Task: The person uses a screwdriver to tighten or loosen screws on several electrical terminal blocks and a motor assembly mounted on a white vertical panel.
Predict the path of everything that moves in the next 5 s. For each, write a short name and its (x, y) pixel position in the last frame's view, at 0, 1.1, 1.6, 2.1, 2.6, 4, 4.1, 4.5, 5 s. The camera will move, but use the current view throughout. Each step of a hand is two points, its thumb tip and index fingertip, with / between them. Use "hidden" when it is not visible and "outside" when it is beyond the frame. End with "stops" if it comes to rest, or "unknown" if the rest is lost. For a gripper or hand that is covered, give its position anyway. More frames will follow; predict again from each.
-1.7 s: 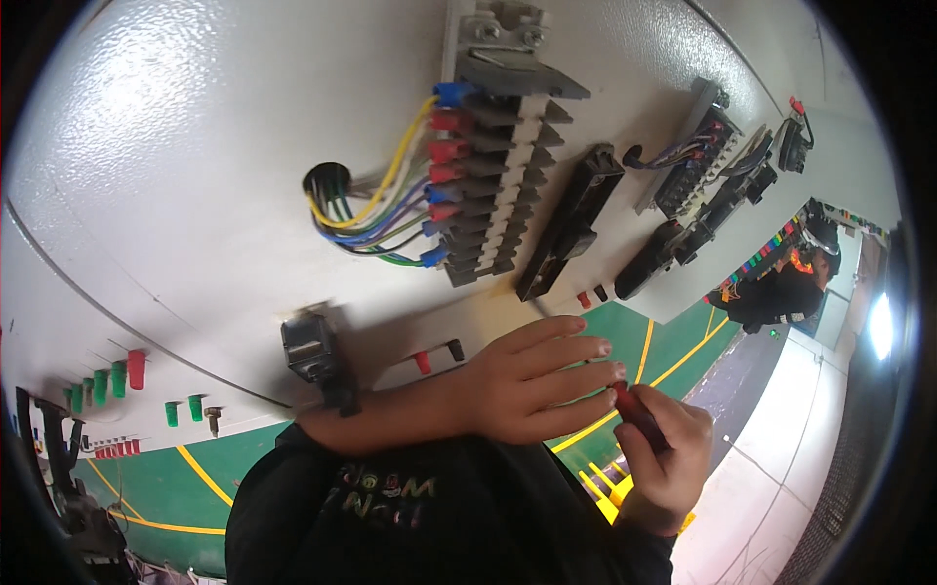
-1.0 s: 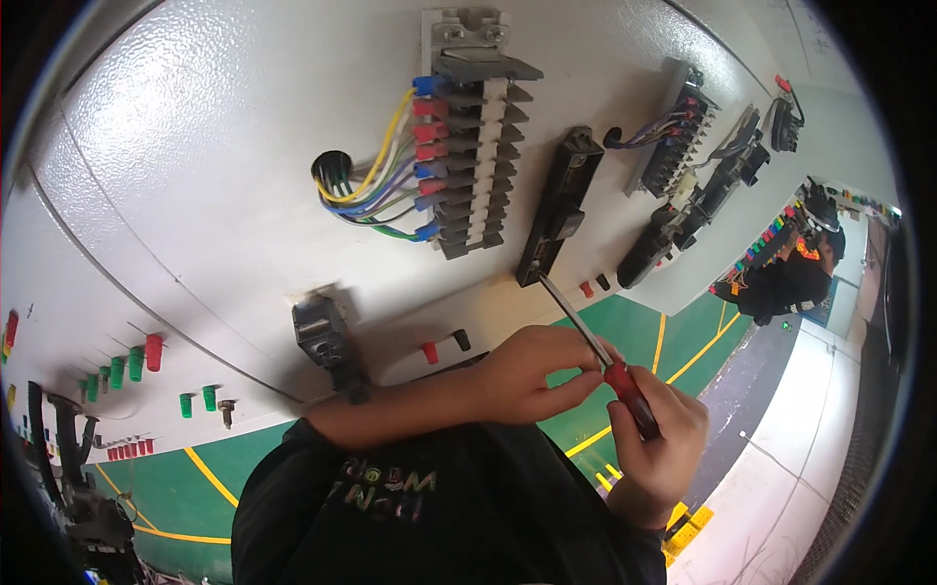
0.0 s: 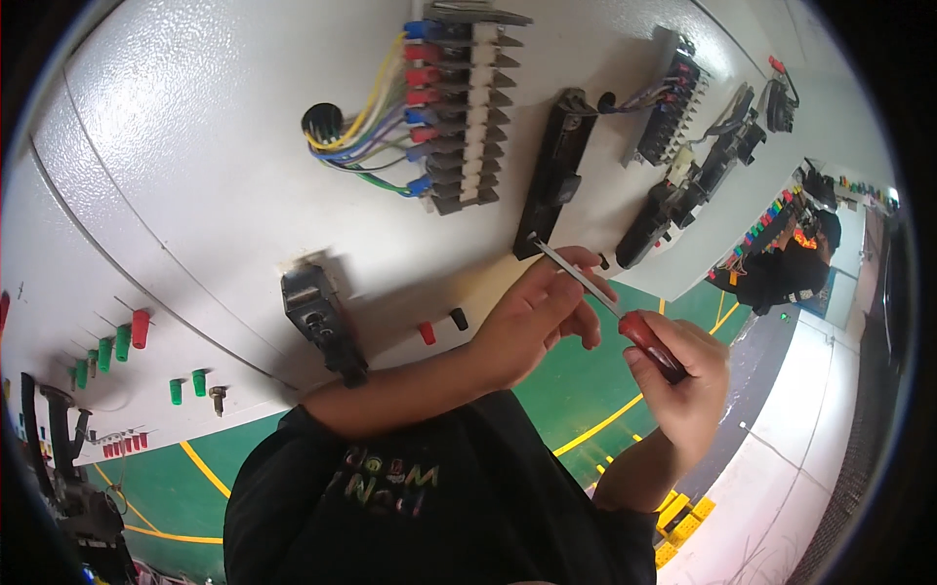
red-handled screwdriver: (621, 317) (626, 319) (616, 342) (604, 340) (603, 348) (578, 347) (587, 348) (585, 348) (577, 353)
left hand: (570, 281)/(597, 263) (584, 325)/(605, 292) (581, 341)/(612, 309) (611, 392)/(650, 342) (608, 400)/(633, 357) (539, 379)/(573, 336) (545, 374)/(574, 336) (559, 371)/(592, 339) (536, 369)/(575, 340)
right hand: (633, 351)/(644, 313) (664, 343)/(663, 311) (631, 412)/(674, 370) (613, 403)/(659, 382) (596, 416)/(654, 405) (571, 420)/(618, 410) (585, 427)/(626, 406) (596, 430)/(629, 407) (575, 446)/(626, 423)

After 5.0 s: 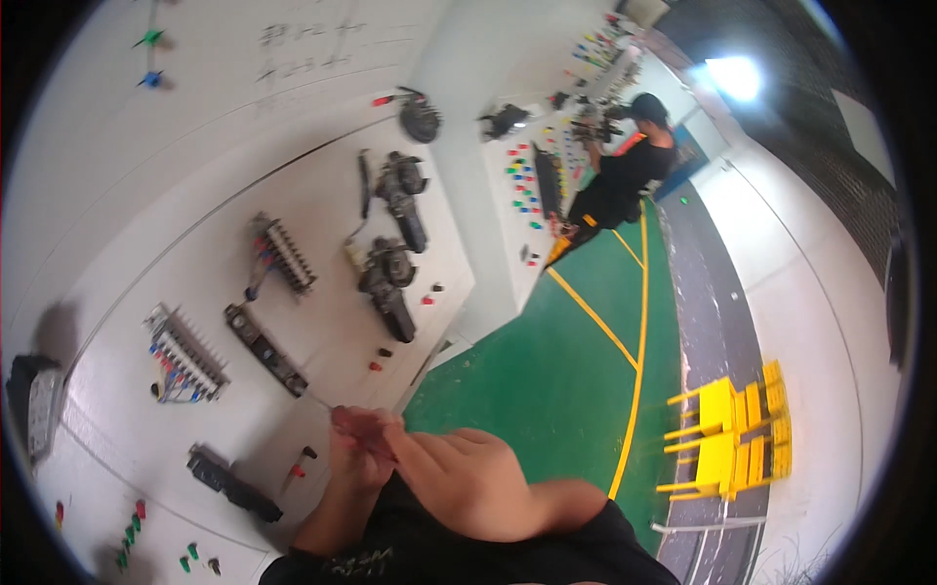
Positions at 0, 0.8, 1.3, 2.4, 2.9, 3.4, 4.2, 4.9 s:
red-handled screwdriver: (346, 418) (361, 407) (358, 403) (366, 395) (353, 400) (348, 389) (365, 395) (514, 378)
left hand: (344, 444)/(367, 413) (367, 435)/(394, 411) (361, 422)/(386, 383) (378, 420)/(394, 380) (365, 404)/(384, 379) (364, 395)/(370, 365) (365, 399)/(387, 409) (373, 405)/(361, 403)
right hand: (391, 474)/(399, 437) (403, 450)/(416, 429) (400, 428)/(435, 429) (400, 420)/(426, 409) (372, 432)/(390, 401) (366, 420)/(382, 394) (381, 416)/(386, 400) (558, 366)/(545, 377)

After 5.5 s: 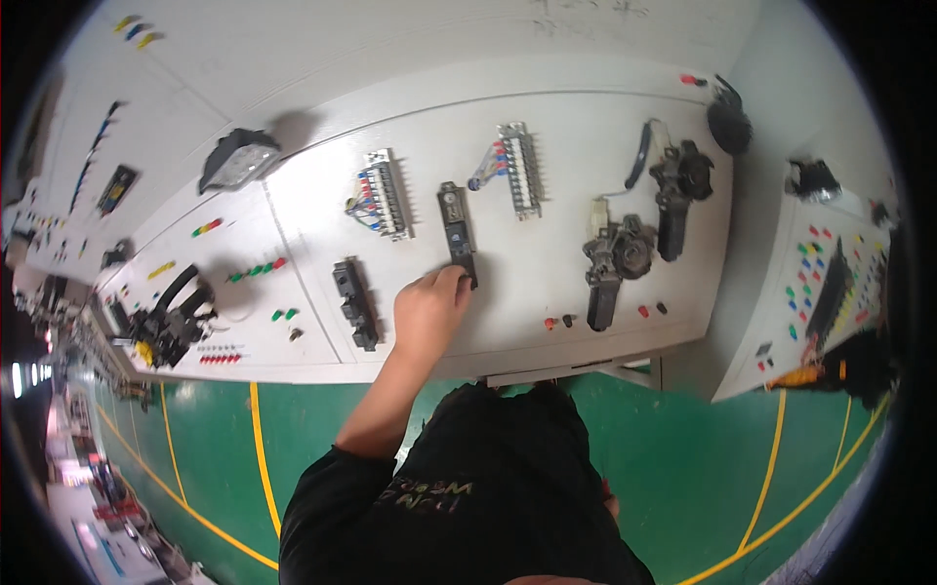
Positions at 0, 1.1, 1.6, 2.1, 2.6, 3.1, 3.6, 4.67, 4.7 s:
red-handled screwdriver: (606, 491) hidden hidden hidden hidden (604, 421) stops
left hand: (466, 280)/(460, 270) (470, 283)/(469, 281) (482, 268)/(477, 268) (490, 272)/(486, 270) (467, 283)/(465, 281) (459, 285)/(458, 286) stops
right hand: (615, 490)/(604, 489) (590, 384)/(594, 383) (587, 375)/(592, 374) (598, 382)/(603, 381) (615, 414)/(617, 420) (616, 417)/(608, 427) (616, 421)/(607, 431) stops

